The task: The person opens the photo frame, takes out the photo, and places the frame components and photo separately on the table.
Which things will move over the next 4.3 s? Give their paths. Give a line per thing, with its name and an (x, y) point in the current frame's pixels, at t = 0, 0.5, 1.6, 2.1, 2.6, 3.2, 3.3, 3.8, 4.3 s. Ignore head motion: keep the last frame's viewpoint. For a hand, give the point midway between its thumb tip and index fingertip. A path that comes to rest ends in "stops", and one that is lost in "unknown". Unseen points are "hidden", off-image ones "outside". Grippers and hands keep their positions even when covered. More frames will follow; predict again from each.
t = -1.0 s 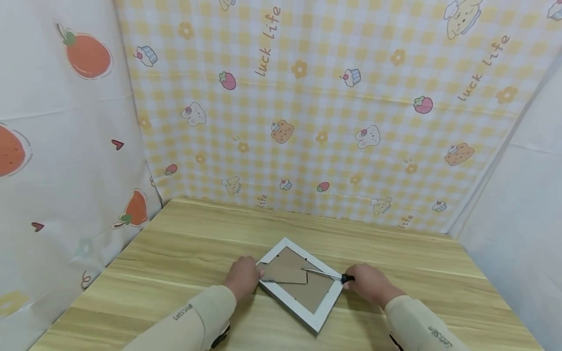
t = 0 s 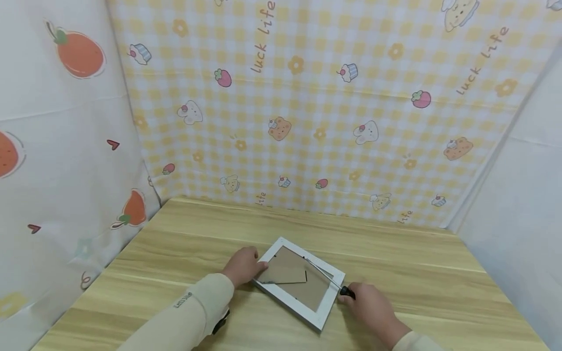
black and yellow screwdriver: (342, 291) (335, 289) (333, 283) (332, 280) (332, 276) (336, 284) stops
left hand: (258, 265) (263, 269) (260, 273) (262, 279) (261, 283) (255, 269) (256, 270) stops
right hand: (342, 302) (333, 301) (332, 295) (333, 292) (332, 287) (337, 297) stops

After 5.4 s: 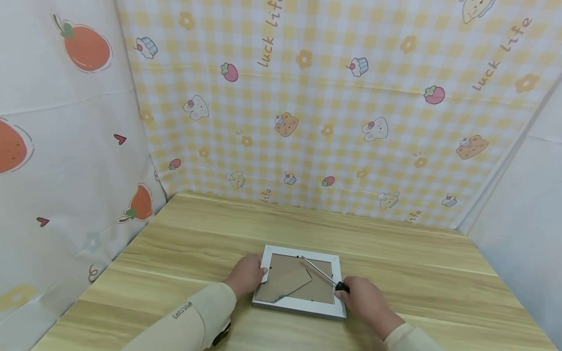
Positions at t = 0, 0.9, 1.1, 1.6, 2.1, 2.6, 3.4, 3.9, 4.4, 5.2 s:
black and yellow screwdriver: (338, 286) (340, 285) (341, 283) (333, 278) (321, 276) (316, 273) (313, 269) (312, 266) (311, 265) (279, 253)
right hand: (338, 298) (340, 297) (340, 292) (331, 286) (320, 285) (317, 283) (312, 277) (311, 274) (311, 272) (291, 248)

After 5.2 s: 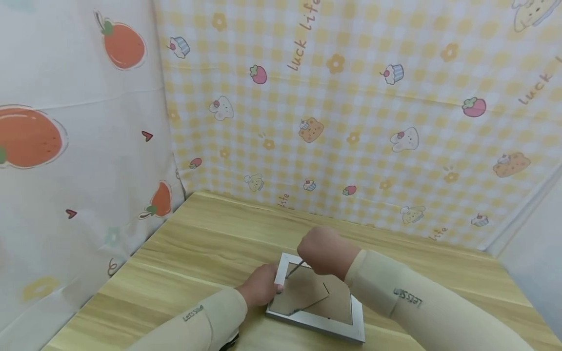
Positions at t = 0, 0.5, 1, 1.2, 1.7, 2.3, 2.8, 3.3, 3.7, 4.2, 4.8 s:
white photo frame: (317, 295) (315, 298) (315, 303) (315, 306) (317, 299) (319, 295) (320, 298) stops
black and yellow screwdriver: (300, 262) hidden hidden hidden (285, 281) (345, 300) (386, 328) (415, 338) (435, 334) (456, 329) (481, 328)
left hand: (278, 286) (276, 287) (276, 284) (277, 284) (278, 291) (281, 288) (280, 291) (289, 281) (305, 291) (327, 303) (336, 309)
right hand: (313, 258) (286, 248) (270, 247) (267, 251) (309, 266) (339, 293) (352, 304) (368, 308) (385, 308) (406, 311) (434, 316)

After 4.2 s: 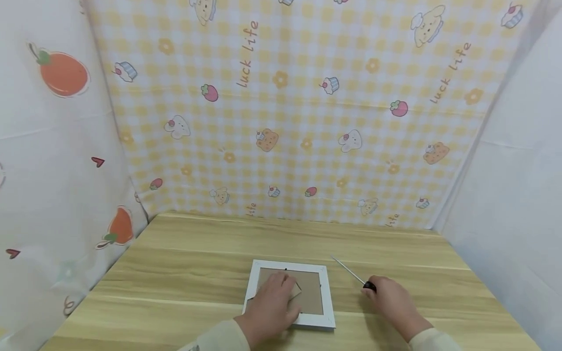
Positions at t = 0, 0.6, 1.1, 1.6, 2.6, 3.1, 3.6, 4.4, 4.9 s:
black and yellow screwdriver: (366, 285) (391, 283) (403, 284) stops
left hand: (293, 298) (302, 302) (308, 307) (309, 308) (306, 305) (289, 298) (273, 292) (260, 296) (264, 304)
right hand: (364, 293) (388, 294) (399, 296) (404, 297) (405, 299) (388, 282) (364, 282) (317, 304) (307, 318)

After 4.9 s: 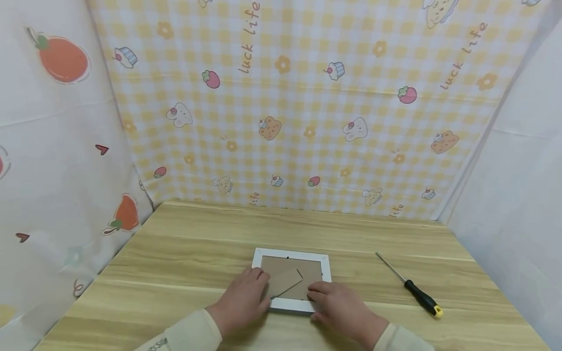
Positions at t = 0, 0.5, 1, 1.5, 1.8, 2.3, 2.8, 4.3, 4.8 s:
left hand: (265, 293) (267, 302) (262, 306) (258, 306) (256, 306) (256, 306) (257, 306) (255, 289) (254, 281)
right hand: (307, 307) (305, 309) (305, 309) (306, 309) (308, 311) (306, 312) (305, 312) (310, 297) (308, 291)

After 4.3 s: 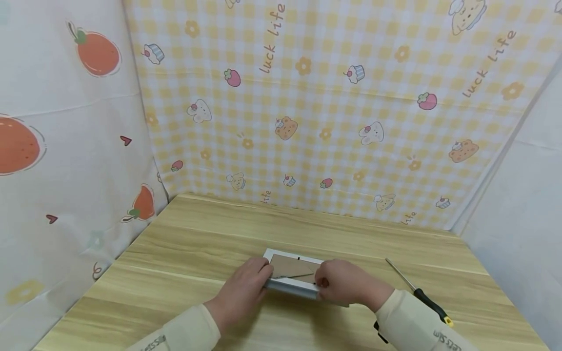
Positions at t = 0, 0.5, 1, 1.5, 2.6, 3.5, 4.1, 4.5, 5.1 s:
white photo frame: (299, 273) (301, 272) (304, 264) (308, 264) (310, 260) (303, 253) (297, 257) (293, 261) (292, 267)
left hand: (265, 284) (265, 277) (268, 263) (267, 258) (267, 253) (263, 247) (259, 251) (254, 257) (255, 264)
right hand: (320, 296) (318, 290) (318, 267) (335, 258) (351, 259) (347, 253) (350, 251) (348, 254) (340, 268)

